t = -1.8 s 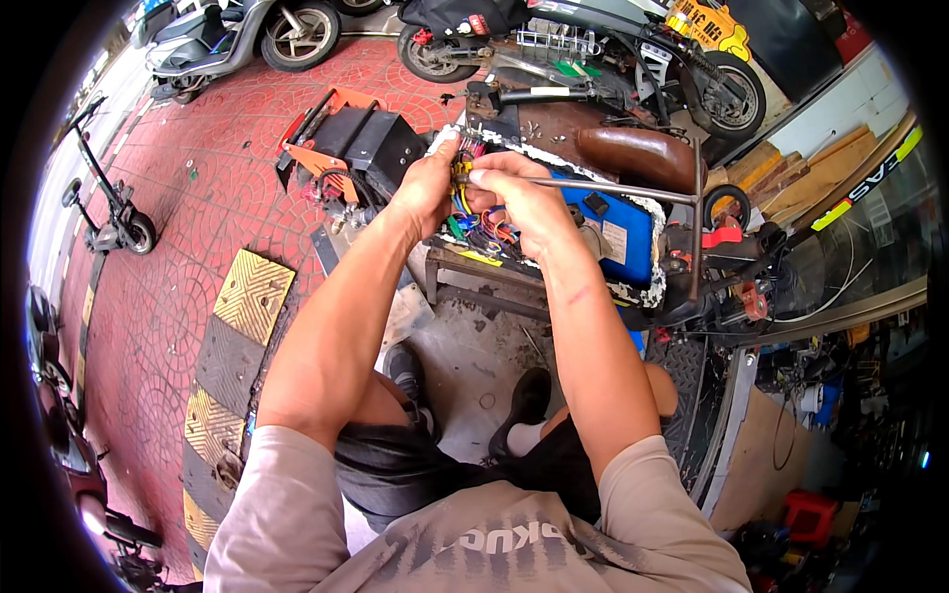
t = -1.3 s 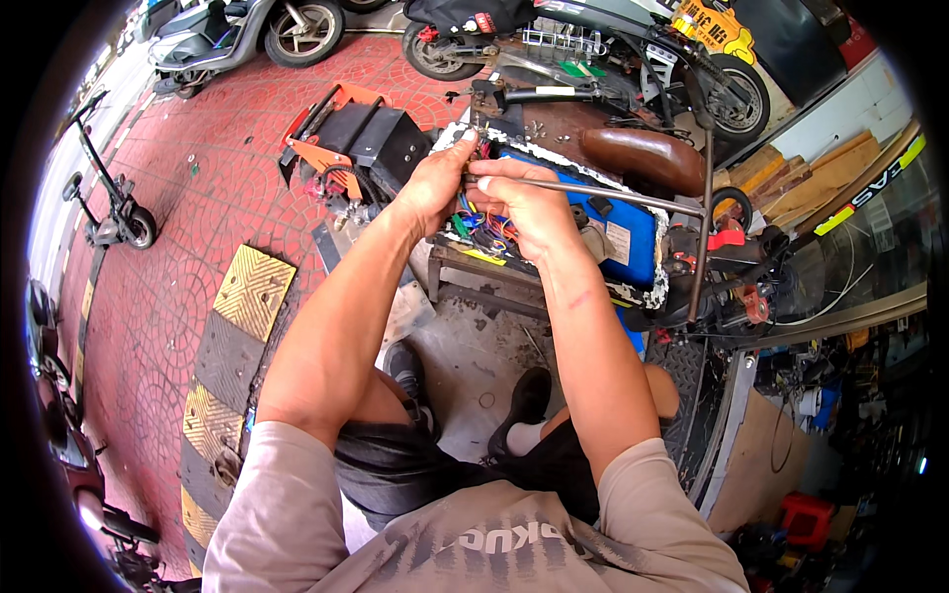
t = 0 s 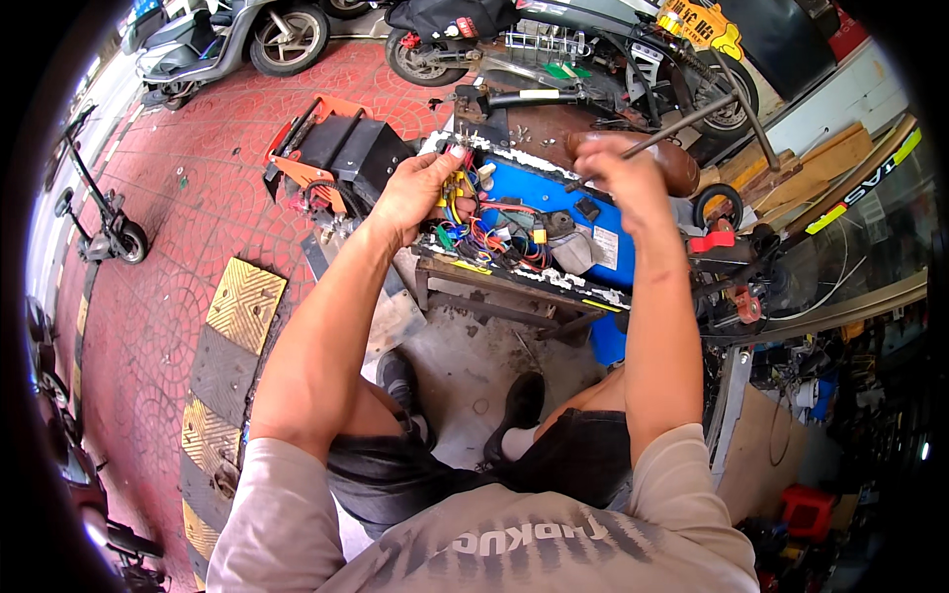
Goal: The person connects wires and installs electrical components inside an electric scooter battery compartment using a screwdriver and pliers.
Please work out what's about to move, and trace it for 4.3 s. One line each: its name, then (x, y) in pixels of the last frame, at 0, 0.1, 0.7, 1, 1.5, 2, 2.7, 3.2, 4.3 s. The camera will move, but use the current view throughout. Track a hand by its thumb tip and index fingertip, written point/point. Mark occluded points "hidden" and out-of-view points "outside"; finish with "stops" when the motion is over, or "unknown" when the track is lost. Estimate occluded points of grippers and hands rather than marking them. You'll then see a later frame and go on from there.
metal T-handle socket wrench: (667, 130) (641, 163) (594, 167) (579, 169) (591, 207) (582, 235) (549, 181) hidden (583, 182)
left hand: (462, 148)/(472, 167) (459, 151)/(468, 171) (459, 152)/(468, 172) (456, 153)/(464, 173) (451, 147)/(470, 168) (455, 134)/(476, 165) (472, 140)/(485, 180) (484, 153)/(480, 161) (459, 148)/(476, 168)
right hand: (588, 159)/(584, 155) (689, 106)/(683, 97) (730, 128)/(670, 114) (696, 131)/(654, 117) (698, 206)/(699, 201) (686, 235)/(688, 224) (626, 191)/(610, 150) unknown

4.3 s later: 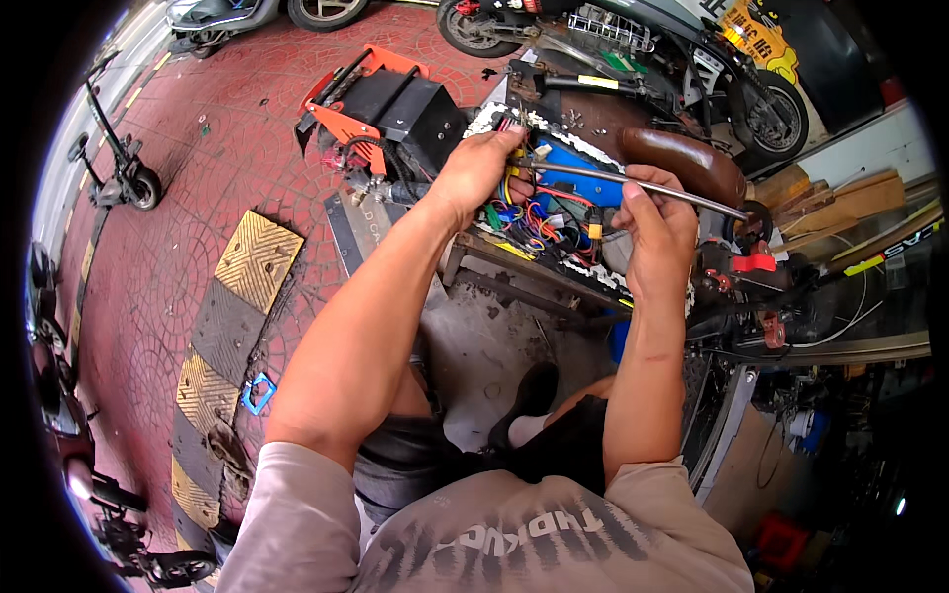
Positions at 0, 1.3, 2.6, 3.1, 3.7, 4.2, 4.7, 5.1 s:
metal T-handle socket wrench: (647, 185) (645, 211) (650, 180) (653, 165) (499, 103) (470, 121) (632, 121) (725, 122)
yellow terminal block: (516, 166) (504, 165) (505, 166) (501, 170) (502, 167) (497, 172) (509, 167) (506, 166)
left hand: (516, 126)/(530, 150) (504, 127)/(525, 147) (501, 133)/(522, 157) stops
right hand: (633, 177)/(629, 175) (529, 170)/(516, 158) (526, 154)/(534, 161) (535, 152)/(538, 157) (522, 185)/(518, 175) (519, 181)/(525, 173) (616, 195)/(623, 192) (721, 122)/(697, 127)

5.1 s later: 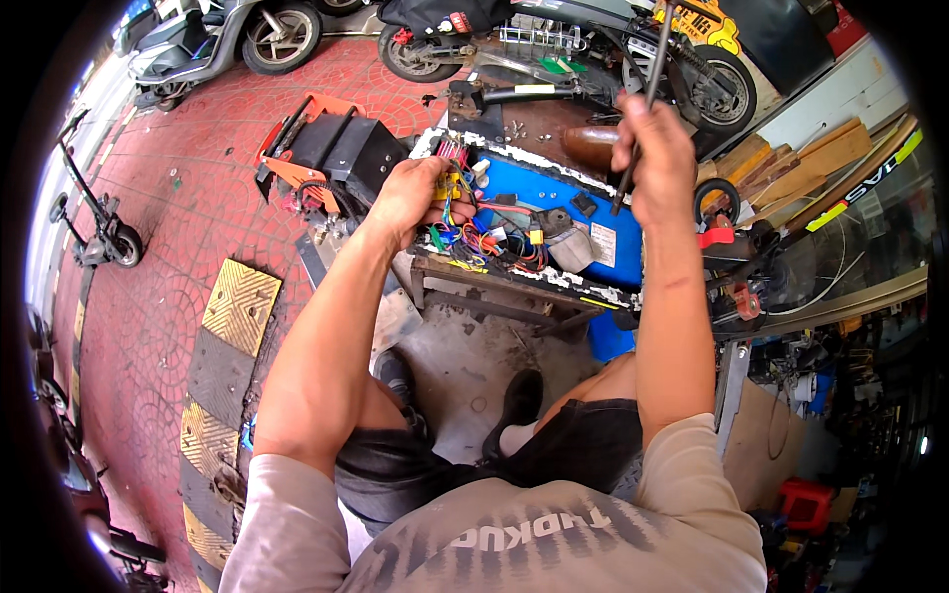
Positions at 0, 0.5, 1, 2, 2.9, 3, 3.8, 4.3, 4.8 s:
metal T-handle socket wrench: (648, 101) (607, 142) (589, 159) (592, 201) (576, 143) (578, 144) (585, 153) (590, 169) (591, 169)
right hand: (643, 101)/(622, 112) (725, 98)/(711, 123) (695, 128)/(674, 142) (679, 170)/(649, 148) (559, 116)/(569, 162) (556, 126)/(570, 173) (589, 112)/(579, 117) (542, 130)/(551, 180) (512, 161)/(522, 164)

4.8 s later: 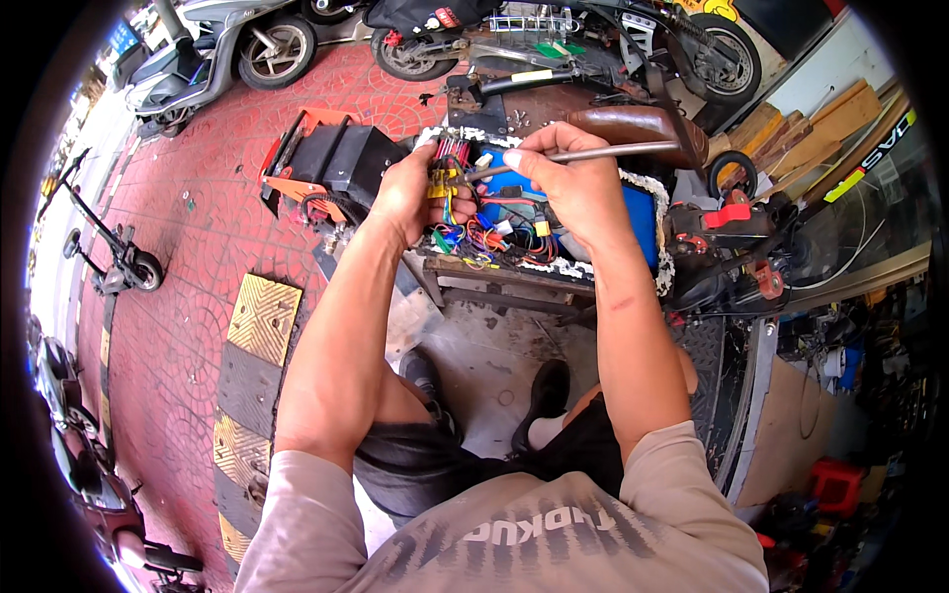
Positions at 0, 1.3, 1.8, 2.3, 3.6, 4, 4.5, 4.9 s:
metal T-handle socket wrench: (590, 154) (557, 253) (577, 240) (613, 206) (766, 370) hidden hidden hidden
yellow terminal block: (442, 182) (443, 184) (445, 184) (449, 185) (461, 197) (472, 175) stops
left hand: (430, 144)/(461, 169) (439, 144)/(456, 165) (437, 143)/(457, 168) (438, 144)/(463, 171) (467, 168)/(477, 168) (436, 149)/(457, 160) (445, 154)/(466, 160) (451, 159)/(468, 162)
right hand: (508, 154)/(519, 156) (470, 198)/(462, 182) (471, 202)/(466, 187) (488, 182)/(480, 171) (735, 379)/(717, 383) (617, 458)/(615, 461) (700, 378)/(703, 372) (494, 177)/(469, 153)

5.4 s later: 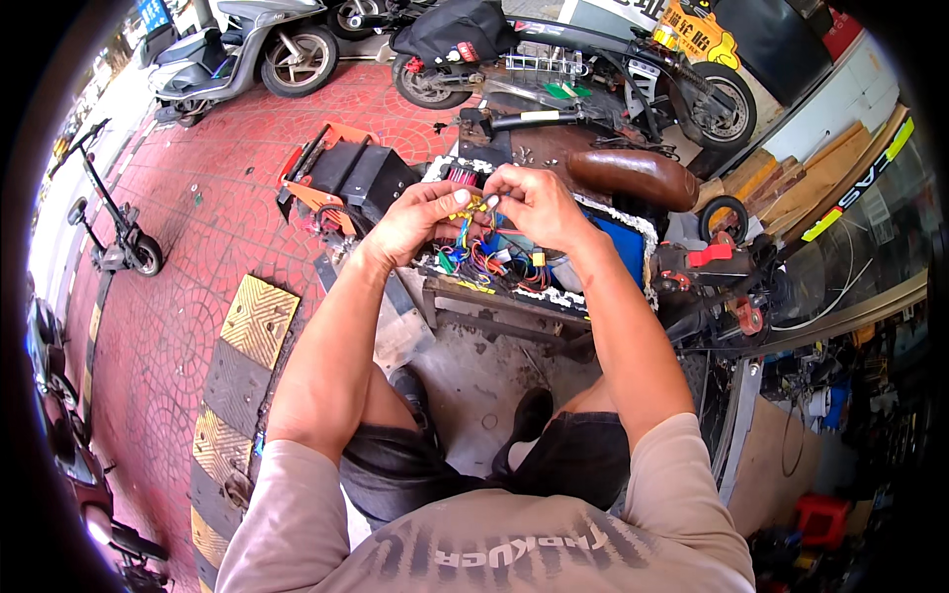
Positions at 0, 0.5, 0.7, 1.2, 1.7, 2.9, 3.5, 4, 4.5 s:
yellow terminal block: (473, 203) (479, 201) (481, 202) (486, 200) (485, 197) (521, 176) (531, 204) hidden hidden
bunch of yellow, green and blue wires: (466, 233) (465, 230) (466, 231) (467, 228) (470, 229) (487, 233) (516, 240) (518, 212) (521, 208)
left hand: (466, 190)/(483, 196) (471, 189)/(486, 195) (477, 187)/(489, 198) (479, 187)/(488, 197) (484, 183)/(491, 191) (525, 194)/(519, 168) (506, 178)/(512, 168) (509, 225)/(513, 208) (520, 220)/(529, 197)
right hand: (502, 201)/(493, 195) (498, 205)/(496, 204) (500, 206)/(499, 204) (504, 207)/(498, 204) (505, 207)/(500, 200) (503, 269)/(489, 250) (532, 240)/(536, 233) (526, 195)/(528, 192) (532, 187)/(531, 187)

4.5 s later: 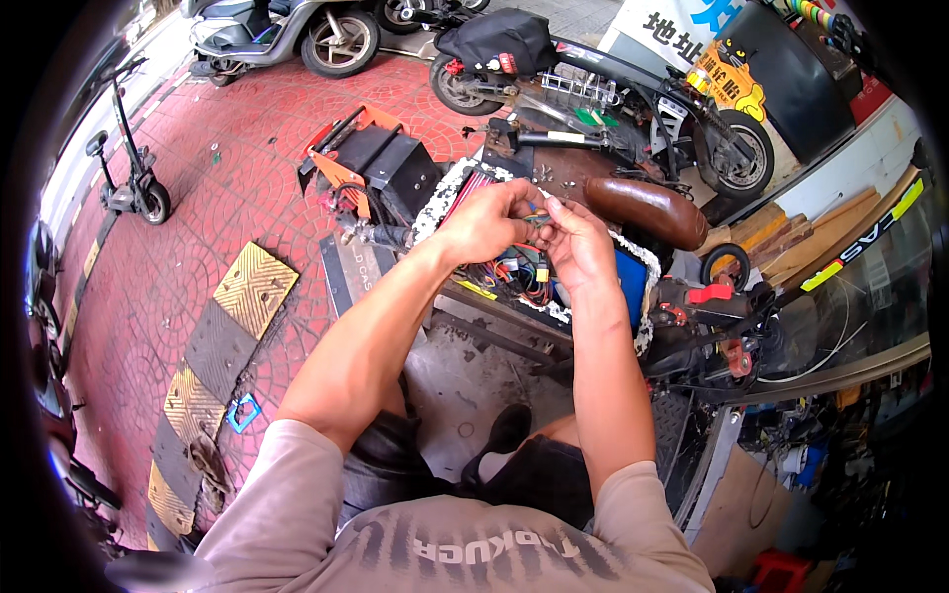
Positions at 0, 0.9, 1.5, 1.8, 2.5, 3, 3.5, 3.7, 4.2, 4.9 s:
bunch of yellow, green and blue wires: (535, 221) (559, 227) (560, 225) (534, 230) (542, 225) (547, 219) (537, 221) (541, 218) (537, 219) (527, 225)
left hand: (533, 231)/(544, 211) (558, 232)/(563, 195) (559, 229)/(558, 199) (533, 198)/(543, 173) (448, 244)/(455, 213) (406, 247)/(410, 252) (406, 238)/(421, 244) (403, 242)/(421, 247) (431, 244)/(435, 251) (417, 241)/(437, 248)
right hand: (549, 201)/(548, 201) (561, 219)/(563, 219) (574, 202)/(569, 206) (516, 230)/(518, 210) (528, 222)/(528, 223) (536, 216)/(539, 218) (542, 225)/(544, 221) (544, 218)/(542, 217) (539, 223)/(536, 221) (523, 224)/(519, 223)

